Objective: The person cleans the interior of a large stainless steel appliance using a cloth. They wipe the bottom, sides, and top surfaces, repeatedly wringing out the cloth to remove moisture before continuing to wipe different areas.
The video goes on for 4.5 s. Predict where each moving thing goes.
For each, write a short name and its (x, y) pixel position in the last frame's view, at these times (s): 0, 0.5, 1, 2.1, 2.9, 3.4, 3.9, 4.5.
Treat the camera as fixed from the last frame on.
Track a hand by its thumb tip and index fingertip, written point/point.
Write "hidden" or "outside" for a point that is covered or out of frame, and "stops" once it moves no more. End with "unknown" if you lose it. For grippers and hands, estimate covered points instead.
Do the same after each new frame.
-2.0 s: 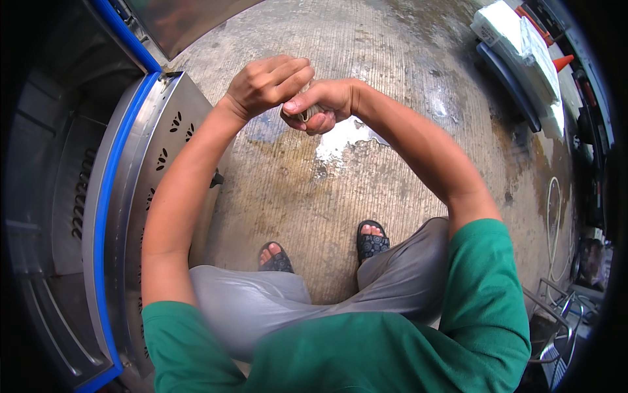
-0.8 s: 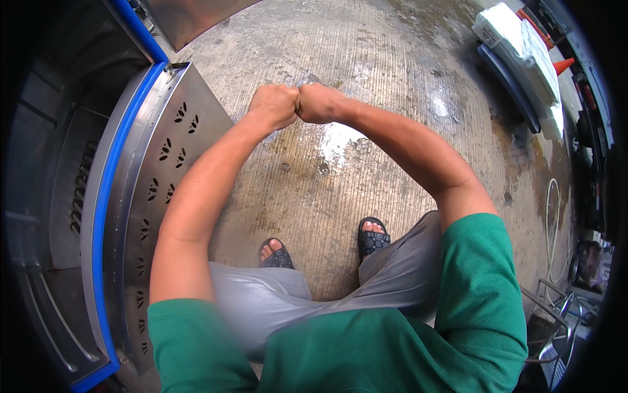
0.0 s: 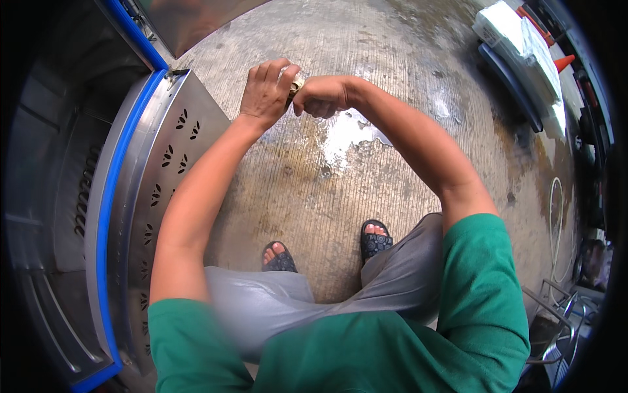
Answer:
beige cleaning cloth: (295, 89) (314, 125) (304, 122) (302, 115) (161, 139) (59, 209) (70, 254) (113, 207)
left hand: (288, 87)/(296, 74) (304, 110)/(310, 100) (295, 124)/(293, 121) (297, 122)/(294, 120) (135, 135)/(136, 142) (60, 230)/(59, 221) (70, 277)/(70, 275) (105, 281)/(103, 278)
right hand: (297, 111)/(308, 108) (299, 136)/(309, 140) (308, 130)/(312, 130) (308, 113)/(305, 103) (160, 107)/(183, 114) (57, 176)/(62, 175) (68, 222)/(73, 212) (122, 204)/(113, 203)

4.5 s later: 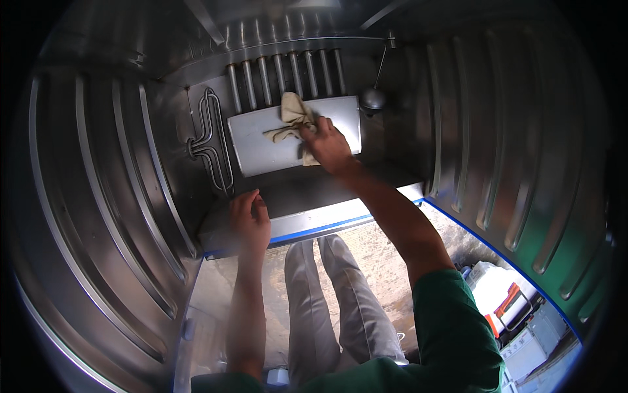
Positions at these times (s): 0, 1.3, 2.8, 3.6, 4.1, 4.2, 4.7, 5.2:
beige cleaning cloth: (297, 124) (371, 143) (252, 182) (269, 180) (291, 179) (293, 177) (288, 180) (341, 165)
left hand: (259, 199)/(258, 193) (269, 199)/(267, 202) (263, 204)/(237, 192) (267, 204)/(244, 191) (265, 203)/(246, 191) stops
right hand: (310, 142)/(303, 126) (372, 139)/(374, 133) (262, 198)/(263, 196) (297, 193)/(289, 183) (315, 176)/(318, 168) (327, 170)/(329, 162) (304, 176)/(316, 171) (356, 164)/(364, 159)

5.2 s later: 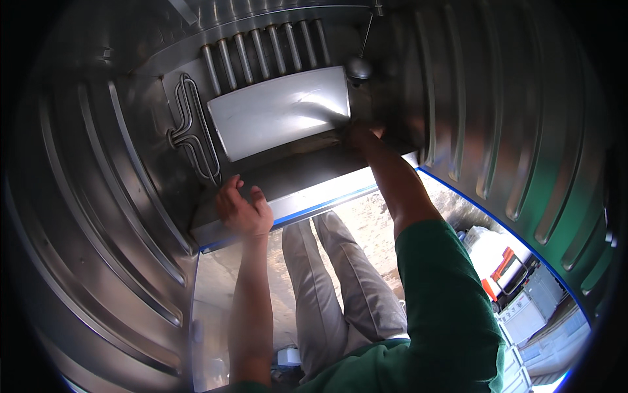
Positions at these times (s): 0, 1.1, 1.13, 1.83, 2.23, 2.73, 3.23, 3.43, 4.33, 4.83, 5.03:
beige cleaning cloth: (329, 139) (366, 149) (358, 152) (205, 196) (298, 183) (397, 158) (348, 194) (294, 216) (189, 71) (169, 85) (171, 82)
left hand: (253, 188)/(238, 178) (237, 190)/(233, 181) (234, 191)/(231, 181) (225, 322)/(224, 296) (230, 286)/(236, 266) (233, 275)/(236, 252) (269, 296)/(269, 281) (257, 289)/(258, 277) (225, 84)/(185, 79) (196, 88)/(190, 81) (192, 86)/(188, 84)
right hand: (345, 136)/(352, 130) (362, 175)/(372, 171) (352, 181)/(361, 175) (204, 250)/(191, 228) (338, 206)/(345, 192) (402, 173)/(408, 171) (310, 209)/(316, 206) (255, 233)/(263, 226) (366, 160)/(360, 155) (356, 170)/(356, 169) (356, 170)/(355, 168)

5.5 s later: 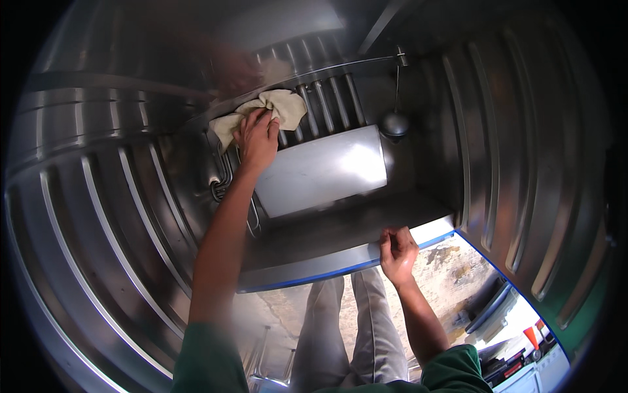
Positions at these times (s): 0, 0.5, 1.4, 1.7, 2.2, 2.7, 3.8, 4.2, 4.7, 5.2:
beige cleaning cloth: (263, 111) (313, 92) (418, 204) (481, 135) (390, 75) (380, 97) (379, 86) (382, 94) hidden hidden
steel float ball on a rod: (394, 125) (394, 125) (395, 123) (401, 132) (405, 137) (410, 142) (417, 153) (415, 151) stops
left hand: (273, 118)/(269, 111) (319, 86)/(311, 86) (389, 107)/(377, 96) (407, 113)/(399, 101) (424, 135)/(411, 116) (413, 127)/(406, 116) (420, 131)/(404, 107) (420, 123)/(412, 112) stops
right hand: (385, 233)/(386, 232) (384, 233)/(384, 232) (446, 207)/(439, 192) (483, 158)/(488, 143) (371, 100)/(366, 85) (426, 178)/(425, 171) (375, 111)/(375, 99) (381, 122)/(381, 109) (390, 172)/(390, 158) (390, 173)/(390, 167)

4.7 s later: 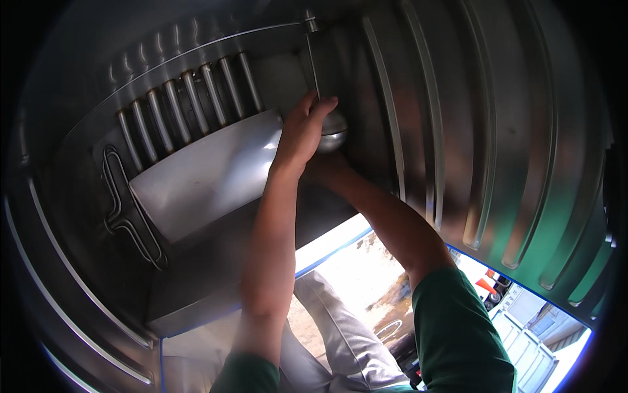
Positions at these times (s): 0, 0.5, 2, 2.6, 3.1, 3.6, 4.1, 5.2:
steel float ball on a rod: (328, 132) (326, 130) (334, 128) (325, 127) (326, 126) (309, 121) (292, 111) (308, 103)
left hand: (333, 98)/(319, 94) (333, 101)/(324, 92) (334, 92)/(327, 94) (328, 91)/(329, 97) (333, 93)/(326, 92) (318, 95)/(311, 91) (314, 125)/(297, 115) (209, 279)/(185, 279)
right hand: (300, 162)/(298, 146) (300, 163)/(299, 156) (307, 166)/(307, 160) (305, 164)/(306, 153) (301, 159)/(303, 147) (314, 179)/(314, 179) (405, 279)/(405, 263) (325, 156)/(329, 150)

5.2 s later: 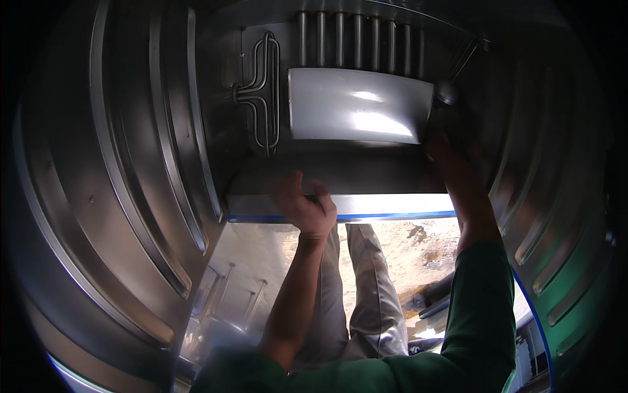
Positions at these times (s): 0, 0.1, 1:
left hand: (319, 183)/(300, 171) (319, 183)/(302, 172) (312, 168)/(298, 153)
right hand: (433, 142)/(437, 139) (436, 145)/(439, 142) (242, 59)/(253, 47)

